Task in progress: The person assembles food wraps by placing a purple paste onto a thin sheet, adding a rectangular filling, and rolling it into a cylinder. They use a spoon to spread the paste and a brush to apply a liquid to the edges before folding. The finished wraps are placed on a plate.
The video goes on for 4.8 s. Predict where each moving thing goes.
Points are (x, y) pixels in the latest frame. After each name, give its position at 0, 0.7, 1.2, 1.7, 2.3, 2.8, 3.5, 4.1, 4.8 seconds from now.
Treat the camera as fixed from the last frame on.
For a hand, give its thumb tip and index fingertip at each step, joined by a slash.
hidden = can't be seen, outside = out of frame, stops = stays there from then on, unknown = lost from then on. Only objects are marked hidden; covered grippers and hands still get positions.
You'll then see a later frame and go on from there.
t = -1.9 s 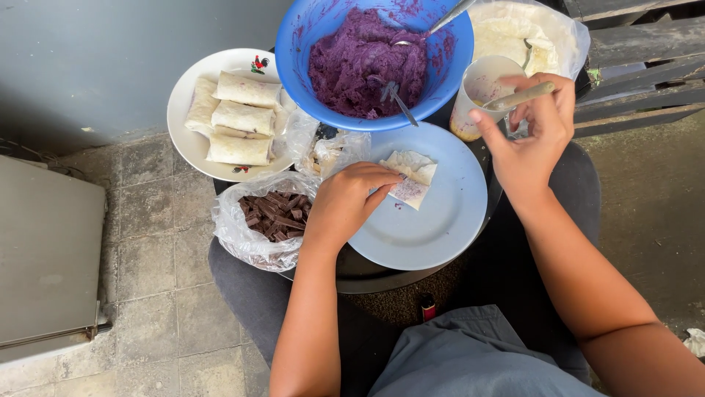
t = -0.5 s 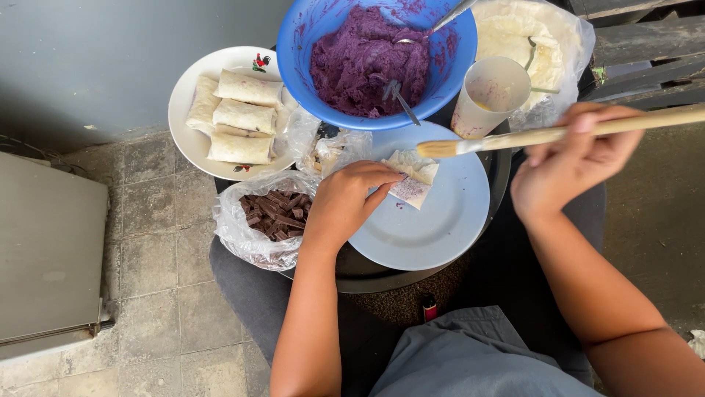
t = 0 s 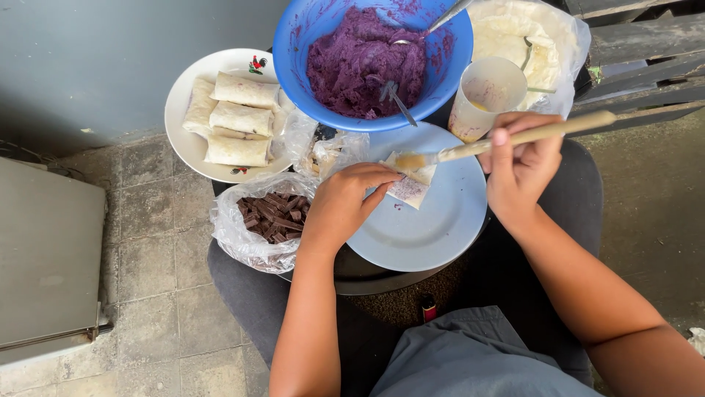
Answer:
wooden-handled pastry brush: (501, 141) (474, 140) (492, 138) (514, 146) (499, 137) (542, 143) (517, 103) stops
left hand: (389, 185)/(399, 178) (389, 186)/(400, 177) (387, 186)/(399, 177) (388, 186)/(399, 178) (387, 185)/(400, 177) (387, 185)/(399, 177) (387, 185)/(399, 177) (383, 180)/(393, 166) (385, 184)/(388, 161)
right hand: (504, 127)/(511, 132) (473, 131)/(480, 134) (495, 123)/(498, 131) (523, 124)/(523, 133) (503, 120)/(507, 124) (548, 127)/(561, 132) (502, 105)/(549, 66) (404, 213)/(408, 174) (419, 192)/(424, 183)

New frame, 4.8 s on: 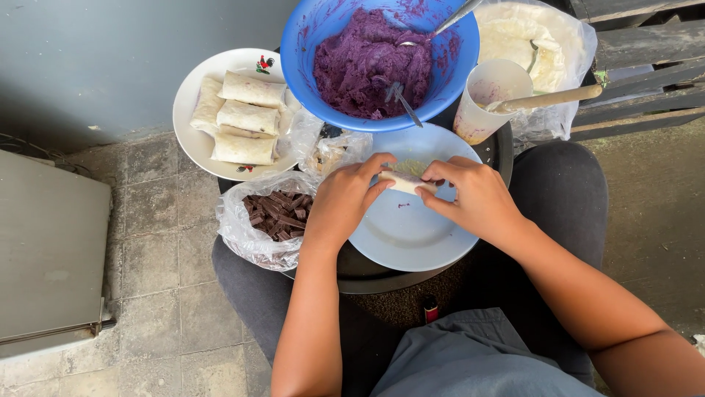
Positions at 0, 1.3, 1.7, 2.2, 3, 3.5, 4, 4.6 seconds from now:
left hand: (389, 185)/(393, 162) (395, 187)/(414, 162) (398, 190)/(412, 171) (402, 194)/(413, 172) (391, 194)/(412, 178) (384, 179)/(408, 157) (393, 184)/(407, 173) (391, 179)/(405, 168)
right hand: (423, 194)/(428, 185) (422, 182)/(419, 163) (423, 184)/(417, 173) (421, 174)/(418, 172) (423, 181)/(420, 182) (428, 161)/(416, 156) (421, 174)/(411, 169) (414, 184)/(408, 164)

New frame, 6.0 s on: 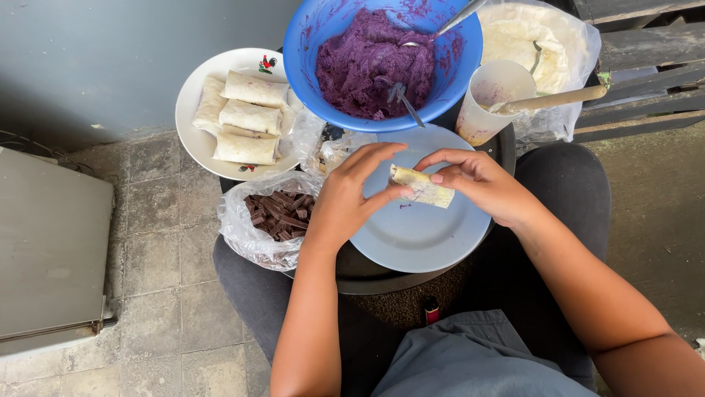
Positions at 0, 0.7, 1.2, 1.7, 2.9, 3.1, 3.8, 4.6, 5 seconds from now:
filled white wrap: (421, 187) (403, 168) (309, 138) (244, 124) stops
left hand: (409, 188)/(406, 145) (389, 180)/(384, 151) (287, 143)/(284, 139) (224, 111)/(216, 115) (372, 136)/(373, 123) (382, 141)/(384, 130) (387, 142)/(385, 133) stops
right hand: (432, 176)/(413, 168) (424, 183)/(410, 156) (337, 134)/(332, 128) (262, 136)/(266, 135) (692, 125)/(642, 110) outside (519, 81)/(511, 84) (531, 57)/(525, 59) (567, 24)/(557, 24)

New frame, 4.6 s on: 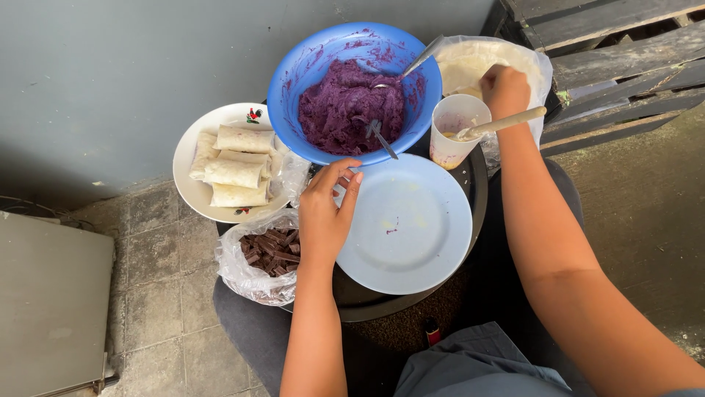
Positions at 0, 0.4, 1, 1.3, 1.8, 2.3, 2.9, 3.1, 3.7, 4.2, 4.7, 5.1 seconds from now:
thin round wrapper sheet: (483, 75) (485, 79) (589, 95) (583, 222) (401, 202) (387, 212) (384, 218) (384, 215) (383, 225) stops
metal fork: (382, 140) (382, 140) (382, 140) (382, 140) (382, 140) (382, 140) (382, 140) (382, 140) (382, 140) (378, 135) (374, 128) (376, 124)
left hand: (357, 176)/(359, 167) (359, 176)/(361, 168) (363, 176)/(366, 166) (433, 238)/(404, 165) (348, 188)/(357, 177) (349, 195)/(344, 170) (338, 191)/(331, 165) (327, 184)/(324, 170) (340, 199)/(332, 179) (327, 198)/(334, 181) (315, 191)/(310, 168) (306, 176)/(292, 149)
right hand: (491, 84)/(486, 86) (514, 55)/(506, 55) outside/(650, 32) (624, 111)/(619, 88) (454, 200)/(438, 147) (431, 175)/(428, 168) (413, 185)/(410, 177) (402, 264)/(404, 244) (380, 231)/(380, 218) (372, 143)/(360, 135) (375, 132)/(361, 121) (385, 121)/(369, 117)

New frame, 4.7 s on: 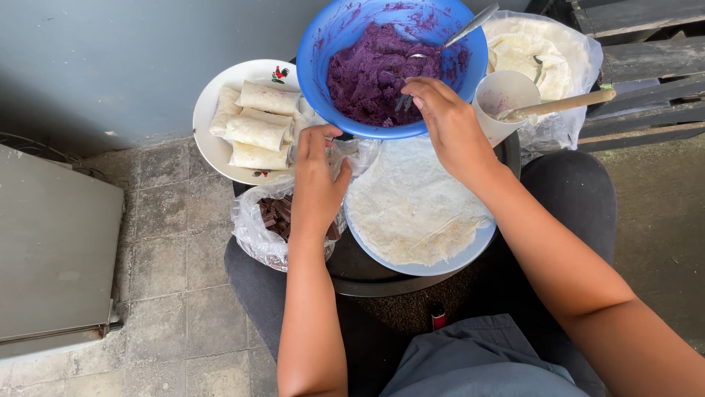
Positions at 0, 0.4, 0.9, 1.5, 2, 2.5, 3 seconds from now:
metal fork: (412, 100) (415, 96) (418, 98) (424, 102) (428, 91) (420, 115) (436, 85)
left hand: (343, 161)/(341, 135) (337, 144)/(325, 113) (357, 150)/(332, 95) (354, 154)/(309, 98) stops
right hand: (417, 103)/(403, 90) (429, 92)/(413, 86) (429, 87)/(415, 96) (442, 87)/(425, 104) (469, 68)/(452, 85) (446, 99)/(433, 114) (442, 86)/(428, 87)

